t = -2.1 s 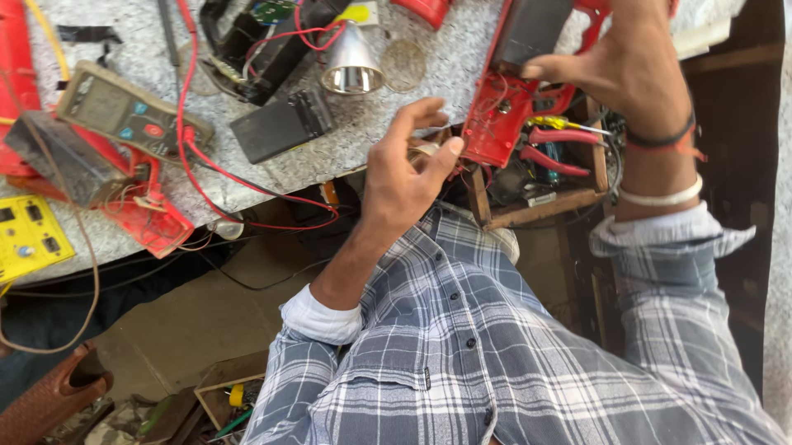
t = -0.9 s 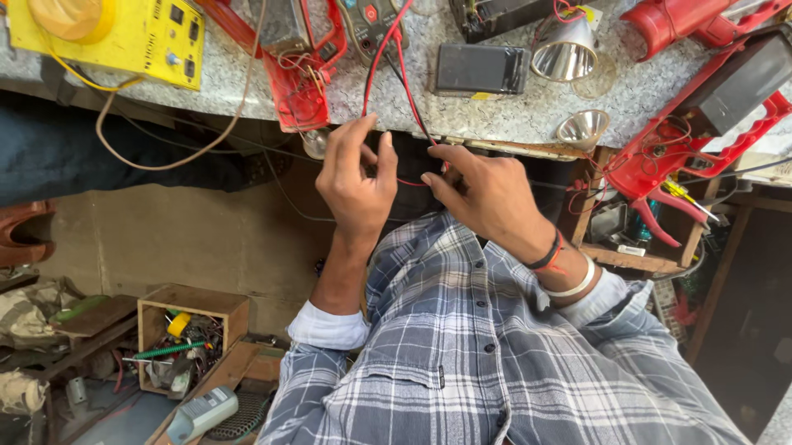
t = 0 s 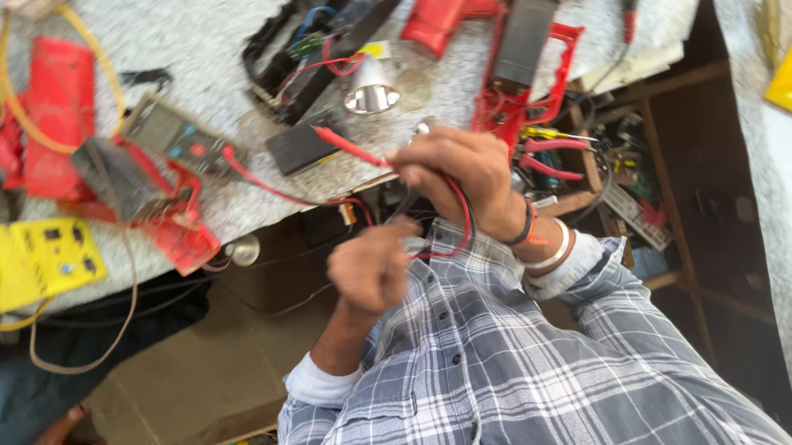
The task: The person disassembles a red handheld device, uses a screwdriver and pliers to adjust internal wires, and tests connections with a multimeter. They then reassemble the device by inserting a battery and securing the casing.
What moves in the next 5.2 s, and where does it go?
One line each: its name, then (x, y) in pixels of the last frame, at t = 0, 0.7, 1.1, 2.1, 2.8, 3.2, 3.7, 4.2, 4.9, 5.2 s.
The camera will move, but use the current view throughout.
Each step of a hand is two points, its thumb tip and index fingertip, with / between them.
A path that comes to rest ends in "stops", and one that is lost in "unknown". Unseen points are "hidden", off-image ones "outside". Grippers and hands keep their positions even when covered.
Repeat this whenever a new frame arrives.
red multimeter probe: (351, 147) (487, 157) (492, 146) (448, 112) (449, 116) (454, 112) (463, 102) (478, 82) (475, 78) (469, 79)
black multimeter probe: (406, 204) (484, 187) (526, 178) (654, 108) (641, 6) (617, 109) (605, 105) (613, 87) stops
left hand: (417, 242)/(410, 222) (485, 194)/(501, 168) (480, 186)/(481, 166) (477, 98)/(471, 73) (477, 104)/(471, 78) (480, 107)/(477, 82) (492, 96)/(487, 76) (499, 83)/(494, 66) (500, 77)/(497, 58) (491, 76)/(489, 59)
right hand: (398, 169)/(393, 154) (486, 236)/(502, 223) (546, 193)/(562, 183) (642, 102)/(626, 71) (648, 41)/outside (590, 101)/(592, 100) (569, 96)/(567, 88) (587, 75)/(575, 75) stops

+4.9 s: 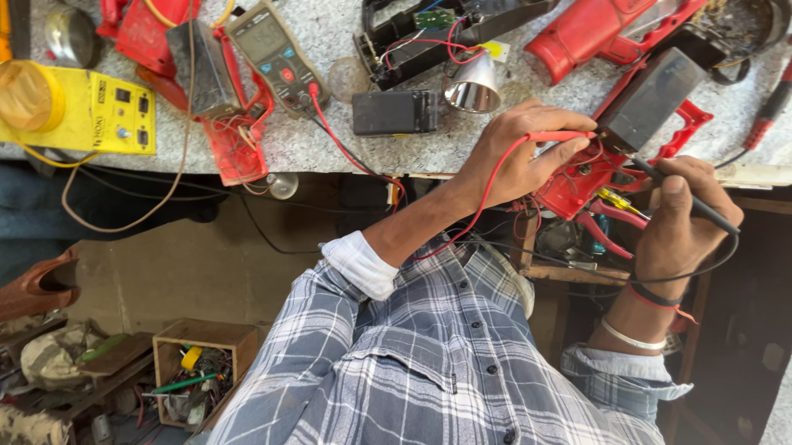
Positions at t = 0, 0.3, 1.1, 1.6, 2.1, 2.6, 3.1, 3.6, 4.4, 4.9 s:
red multimeter probe: (559, 136) (554, 136) (374, 196) (371, 227) (369, 217) (367, 214) (370, 213) (492, 230) (525, 149) (537, 137)
black multimeter probe: (691, 198) (687, 200) (383, 223) (375, 248) (372, 240) (373, 236) (376, 232) (514, 247) (663, 211) (668, 208)
black plug-in charger: hidden hidden (437, 205) (437, 205) (437, 205) (432, 204) (524, 272) (596, 245) stops
left hand: (584, 147)/(590, 128) (576, 142)/(582, 125) (357, 189)/(389, 191) (355, 225)/(382, 221) (352, 214)/(375, 212) (355, 211)/(380, 209) (361, 210)/(387, 206) (520, 233)/(534, 216) (547, 153)/(551, 138) (560, 137)/(571, 132)
right hand: (670, 179)/(657, 168) (667, 180)/(657, 174) (550, 261)/(546, 262) (437, 244)/(446, 227) (425, 238)/(446, 223) (414, 209)/(459, 193) (532, 280)/(554, 271) (528, 255)/(548, 253) (670, 212)/(660, 198) (677, 213)/(664, 200)

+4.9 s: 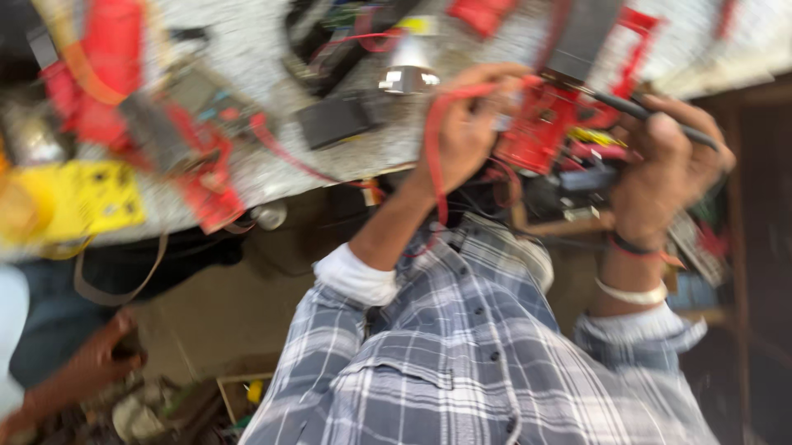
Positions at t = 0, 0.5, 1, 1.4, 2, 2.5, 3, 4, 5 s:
red multimeter probe: (491, 88) (514, 69) (514, 70) (449, 161) (142, 191) (170, 162) (191, 169) (241, 185) (363, 202)
black multimeter probe: (656, 120) (664, 88) (672, 97) (711, 199) (170, 200) (196, 175) (59, 315) (244, 220) (355, 221)
black plug-in charger: (582, 182) (582, 182) (582, 182) (582, 182) (579, 186) (529, 268) (460, 289) (429, 198) (448, 295)
left hand: (512, 80)/(525, 72) (534, 69)/(542, 56) (536, 70)/(543, 56) (482, 151)/(491, 148) (115, 210)/(150, 197) (138, 189)/(167, 168) (41, 263)/(54, 280) (207, 212)/(246, 201) (348, 220)/(367, 215)
right hand: (666, 122)/(651, 112) (689, 104)/(671, 93) (691, 104)/(669, 98) (687, 189)/(692, 169) (583, 197)/(606, 158) (534, 291)/(523, 254) (469, 297)/(454, 278) (447, 214)/(426, 187) (461, 308)/(443, 278)

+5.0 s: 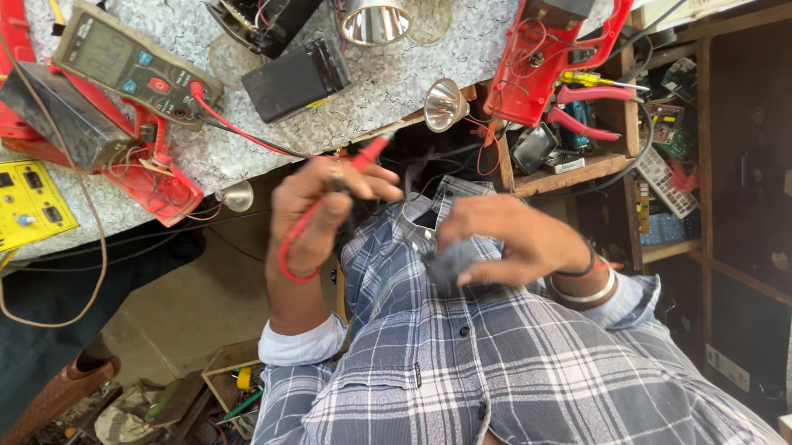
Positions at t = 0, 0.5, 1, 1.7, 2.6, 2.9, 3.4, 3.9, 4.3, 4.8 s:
red multimeter probe: (346, 176) (346, 188) (329, 197) (331, 191) (316, 194) (275, 183) (410, 166) (326, 123) (331, 124) (334, 126)
black multimeter probe: (340, 198) (356, 194) (339, 213) (342, 205) (321, 218) (291, 213) (431, 194) (356, 155) (362, 154) (365, 155)
black plug-in charger: (450, 266) (424, 183) (401, 166) (399, 165) (406, 147) stops
left hand: (333, 198)/(352, 189) (349, 183)/(363, 187) (333, 194)/(351, 193) (337, 190)/(354, 189) (312, 206)/(331, 201) (266, 211)/(300, 193) (428, 203)/(435, 172) (333, 143)/(343, 129) (343, 140)/(351, 125) (347, 139)/(353, 127)
right hand: (460, 276)/(440, 248) (417, 194)/(433, 172) (424, 173)/(414, 147) (414, 170)/(410, 149) (409, 160)/(419, 150) (435, 227)/(427, 220) (427, 231)/(429, 212) (593, 59)/(597, 47) (619, 60)/(622, 49) (561, 80)/(583, 56)

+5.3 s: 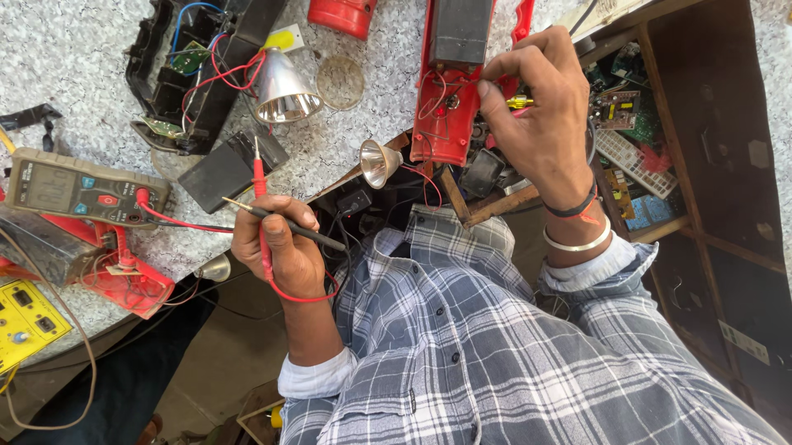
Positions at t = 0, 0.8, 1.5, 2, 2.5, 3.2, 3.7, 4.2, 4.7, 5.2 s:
red multimeter probe: (262, 208) (351, 236) (235, 252) (273, 241) (291, 232) (381, 207) (411, 161) (384, 206) (360, 216) (320, 241)
black multimeter probe: (298, 229) (410, 249) (259, 242) (295, 230) (319, 227) (394, 212) (433, 164) (367, 212) (359, 220) (324, 255)
small silver reflector cone: (379, 163) (379, 163) (379, 163) (379, 163) (401, 181) (424, 181) (451, 126) stops
left hand: (274, 224)/(287, 205) (407, 271)/(388, 214) (269, 242)/(241, 215) (302, 232)/(278, 202) (325, 225)/(306, 204) (406, 200)/(399, 179) (428, 163)/(427, 132) (378, 211)/(396, 165) (359, 219)/(375, 176) (318, 243)/(357, 227)
right hand: (487, 91)/(495, 84) (415, 259)/(409, 239) (441, 198)/(455, 188) (429, 188)/(429, 186) (443, 193)/(436, 200) (479, 174)/(470, 177) (510, 155)/(513, 147) (458, 228)/(455, 196) (412, 228)/(399, 198) (497, 111)/(481, 82)

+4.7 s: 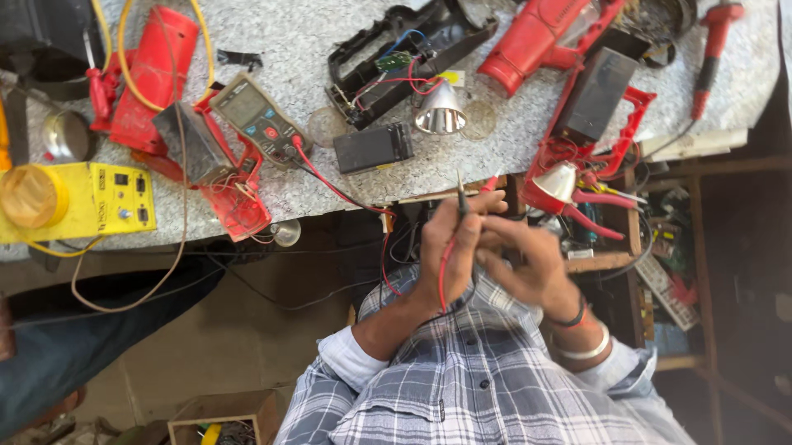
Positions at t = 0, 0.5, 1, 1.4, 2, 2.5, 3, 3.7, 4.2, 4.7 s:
red multimeter probe: (468, 218) (419, 229) (447, 228) (406, 194) (343, 197) (323, 184) (268, 122) (275, 88) (294, 65) (311, 44)
black multimeter probe: (465, 220) (418, 242) (446, 230) (674, 289) (553, 234) (435, 181) (262, 131) (285, 98) (288, 66) (291, 37)
black torch half-casing with circuit board: (406, 59) (406, 59) (406, 59) (406, 59) (406, 59) (406, 59) (406, 59) (384, 54) (394, 36) (404, 33)
large silver reflector cone: (439, 110) (439, 110) (439, 110) (439, 110) (439, 110) (439, 110) (439, 110) (439, 110) (436, 91) (442, 94)
left hand: (472, 217)/(488, 194) (424, 227)/(448, 232) (452, 238)/(471, 228) (410, 224)/(415, 176) (358, 214)/(326, 169) (319, 188)/(314, 155) (268, 136)/(259, 100) (303, 117)/(258, 73) (292, 67)/(277, 5) (385, 105)/(338, 22)
right hand: (484, 255)/(488, 224) (612, 171)/(603, 150) (453, 268)/(476, 253) (668, 290)/(683, 267) outside (423, 188)/(406, 156) (353, 141)/(296, 98) (399, 50)/(395, 27) (446, 36)/(429, 2) (486, 7)/outside

